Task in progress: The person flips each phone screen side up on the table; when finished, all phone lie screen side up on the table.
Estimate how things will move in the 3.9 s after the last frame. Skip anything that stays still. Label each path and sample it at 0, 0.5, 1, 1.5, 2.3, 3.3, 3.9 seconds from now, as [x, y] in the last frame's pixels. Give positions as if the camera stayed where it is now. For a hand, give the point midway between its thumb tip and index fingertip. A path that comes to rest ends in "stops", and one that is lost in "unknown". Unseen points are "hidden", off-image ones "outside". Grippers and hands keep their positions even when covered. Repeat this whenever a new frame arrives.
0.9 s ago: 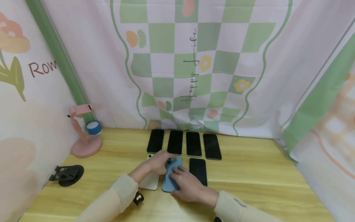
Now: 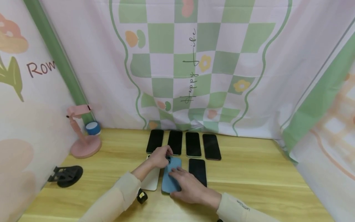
left hand: [176, 158] [176, 160] [174, 156] [181, 155] [188, 161] [184, 174] [184, 175]
right hand: [175, 182] [176, 182] [178, 176] [185, 172] [191, 175] [186, 178] [182, 177]

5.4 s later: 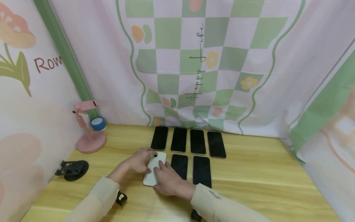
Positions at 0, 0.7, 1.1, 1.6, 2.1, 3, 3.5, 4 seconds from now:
left hand: [161, 162] [159, 153] [159, 156] [158, 154] [160, 150] [176, 151] [167, 165] [164, 168]
right hand: [161, 178] [160, 178] [160, 179] [162, 168] [168, 167] [173, 167] [172, 169] [165, 173]

